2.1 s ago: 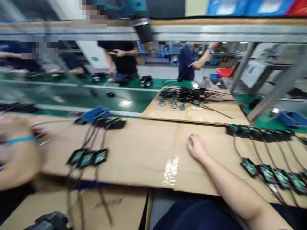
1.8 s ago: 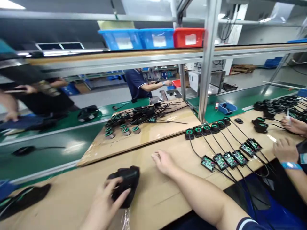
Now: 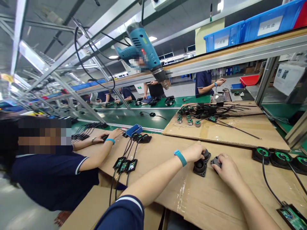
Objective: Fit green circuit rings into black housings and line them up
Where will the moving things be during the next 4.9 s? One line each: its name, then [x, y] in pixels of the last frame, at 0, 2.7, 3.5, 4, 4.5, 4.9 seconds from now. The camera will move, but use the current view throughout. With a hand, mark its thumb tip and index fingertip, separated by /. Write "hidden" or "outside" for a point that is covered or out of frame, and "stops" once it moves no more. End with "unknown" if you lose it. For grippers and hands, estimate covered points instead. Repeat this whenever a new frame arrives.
black square-flanged housing: [205, 155] [200, 153] [200, 153] [200, 153] [200, 152] [191, 146]
black square-flanged housing: [216, 162] [214, 161] [209, 158] [201, 145] stops
green circuit ring with cable and board: [198, 123] [198, 123] [198, 123] [198, 123] [202, 126] [221, 145]
left hand: [204, 160]/[204, 155] [139, 128]/[136, 128] [171, 172]/[173, 169] [192, 148]/[193, 141] [199, 157]/[201, 145] [196, 149]/[190, 142]
right hand: [214, 164]/[219, 165] [185, 184]/[187, 181] [198, 152]/[199, 149] [198, 126]/[199, 119] [201, 129]/[205, 125] [218, 151]/[222, 143]

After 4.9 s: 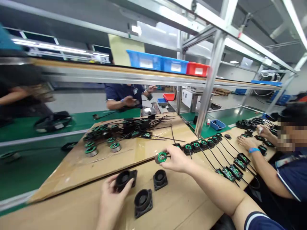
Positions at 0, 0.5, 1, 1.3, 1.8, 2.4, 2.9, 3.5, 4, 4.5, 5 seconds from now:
black square-flanged housing: [126, 180] [170, 183] [158, 175] [162, 178] [160, 180] [161, 180] [162, 178] [160, 179] [162, 177] [161, 178] [167, 172]
green circuit ring with cable and board: [162, 157] [176, 166] [172, 164] [162, 174] [162, 175] [162, 176] [163, 175] [161, 175] [162, 173] [162, 175] [168, 169]
left hand: [134, 180]/[122, 175] [179, 183]/[168, 177] [162, 178]/[157, 169] [162, 183]/[160, 170] [163, 184]/[161, 171] [165, 183]/[162, 173] [164, 185]/[163, 172] [161, 187]/[160, 172] [165, 182]/[162, 171] [165, 182]/[162, 171] [158, 186]/[152, 169]
right hand: [161, 164]/[163, 154] [175, 171]/[177, 164] [170, 169]/[171, 160] [163, 181]/[162, 169] [161, 183]/[161, 171] [166, 180]/[162, 171] [165, 180]/[163, 168] [163, 182]/[162, 171] [165, 183]/[162, 168] [163, 186]/[163, 175] [167, 177]/[167, 168]

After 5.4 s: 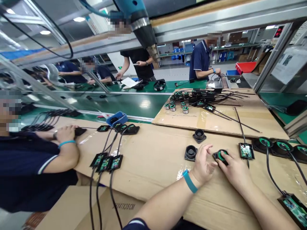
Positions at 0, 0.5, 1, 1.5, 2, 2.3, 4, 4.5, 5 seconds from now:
black square-flanged housing: [221, 157] [227, 162] [146, 163] [141, 133] [138, 134] stops
black square-flanged housing: [191, 153] [191, 153] [191, 153] [191, 153] [191, 153] [191, 153] [209, 156] [213, 159] [215, 159]
green circuit ring with cable and board: [223, 155] [228, 161] [145, 160] [141, 131] [137, 132] stops
green circuit ring with cable and board: [185, 109] [185, 109] [185, 109] [185, 109] [186, 107] [211, 116] [222, 157] [217, 158] [218, 158]
left hand: [216, 169]/[212, 148] [235, 169]/[227, 157] [142, 168]/[150, 159] [151, 130]/[151, 125] [191, 112]/[187, 110] [211, 120]/[208, 118] [215, 164]/[214, 151] [218, 165]/[216, 152] [215, 161]/[217, 153]
right hand: [221, 159]/[222, 155] [242, 149]/[243, 150] [229, 153]/[228, 156] [226, 150]/[226, 145] [226, 147]/[224, 143] [231, 145]/[231, 138] [221, 160]/[227, 153] [217, 165]/[222, 154] [213, 163]/[221, 156]

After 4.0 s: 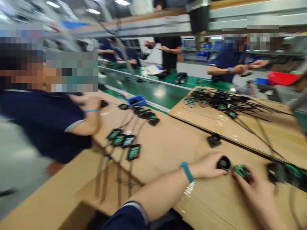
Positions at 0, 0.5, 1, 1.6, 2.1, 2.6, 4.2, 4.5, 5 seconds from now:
black square-flanged housing: [224, 164] [230, 170] [233, 171] [229, 169] [229, 170] [230, 170] [162, 125] stops
green circuit ring with cable and board: [241, 171] [242, 172] [242, 172] [235, 168] [233, 169] [233, 169] [162, 121] stops
green circuit ring with cable and board: hidden [206, 104] [206, 104] [206, 104] [206, 104] hidden [196, 104] [203, 104] [254, 186]
left hand: [230, 176]/[231, 161] [235, 179]/[237, 164] [231, 172]/[236, 166] [233, 175]/[231, 163] [224, 163]/[221, 147] [242, 178]/[230, 161] [194, 108]/[189, 108] [196, 108]/[190, 105] [244, 185]/[244, 172]
right hand: [238, 174]/[244, 168] [235, 178]/[244, 169] [230, 174]/[242, 170] [229, 175]/[232, 165] [231, 174]/[233, 166] [236, 174]/[233, 164] [233, 160]/[231, 166] [234, 160]/[231, 162] [236, 184]/[244, 170]

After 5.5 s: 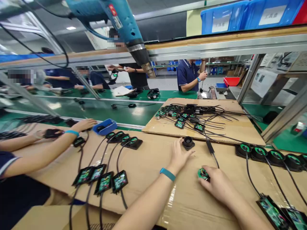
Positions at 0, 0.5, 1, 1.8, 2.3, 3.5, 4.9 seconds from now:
black square-flanged housing: [188, 143] [189, 147] [191, 149] [201, 161] [200, 163] [196, 166] [226, 152]
green circuit ring with cable and board: [203, 174] [194, 177] [195, 175] [205, 160] [201, 160] [202, 166] [237, 153]
left hand: [193, 151]/[183, 139] [192, 151]/[189, 142] [195, 155]/[192, 143] [203, 164]/[202, 153] [205, 167]/[203, 157] [200, 173]/[199, 162] [228, 155]/[228, 145]
right hand: [202, 179]/[200, 171] [193, 186]/[194, 171] [196, 184]/[194, 169] [205, 166]/[209, 156] [200, 168]/[203, 158] [207, 163]/[209, 163] outside/[253, 224]

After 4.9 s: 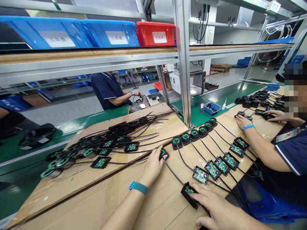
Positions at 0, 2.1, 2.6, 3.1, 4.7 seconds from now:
bunch of black housings: hidden hidden outside hidden [124, 185]

